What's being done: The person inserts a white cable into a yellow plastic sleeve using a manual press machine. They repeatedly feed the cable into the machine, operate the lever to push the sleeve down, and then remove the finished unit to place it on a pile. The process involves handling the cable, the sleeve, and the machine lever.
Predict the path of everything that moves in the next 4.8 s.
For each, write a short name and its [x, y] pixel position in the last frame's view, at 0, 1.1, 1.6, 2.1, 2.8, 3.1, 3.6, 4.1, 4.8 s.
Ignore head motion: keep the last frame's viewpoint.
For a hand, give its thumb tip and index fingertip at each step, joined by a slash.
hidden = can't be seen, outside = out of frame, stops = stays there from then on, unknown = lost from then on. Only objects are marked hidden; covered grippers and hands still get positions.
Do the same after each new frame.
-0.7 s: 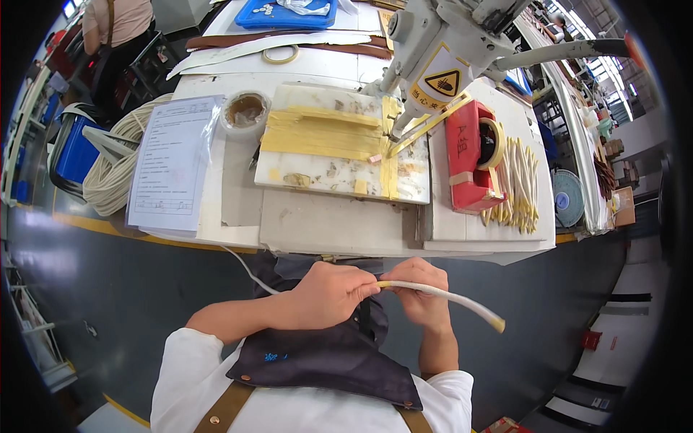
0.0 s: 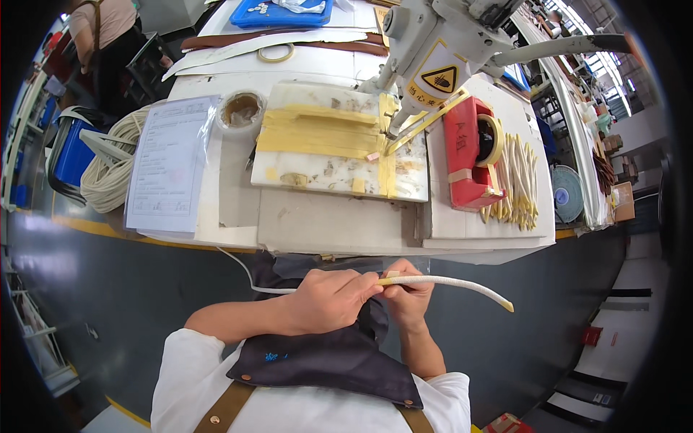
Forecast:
white cable with yellow taped tip: [388, 280] [362, 191] [366, 154] [366, 158] [369, 155] [374, 154] [375, 153] [378, 152] [389, 149]
left hand: [377, 288]/[375, 279] [313, 229]/[317, 217] [323, 178]/[327, 171] [320, 187]/[327, 176] [325, 178]/[338, 165] [332, 177]/[349, 162] [341, 178]/[355, 161] [345, 171]/[363, 161] [353, 167]/[365, 159]
right hand: [383, 294]/[385, 275] [416, 156]/[421, 141] [407, 126]/[422, 122] [412, 131]/[426, 121] [408, 138]/[419, 128] [408, 139]/[418, 127] [410, 137]/[417, 131] [409, 136]/[418, 129] [603, 131]/[594, 100]

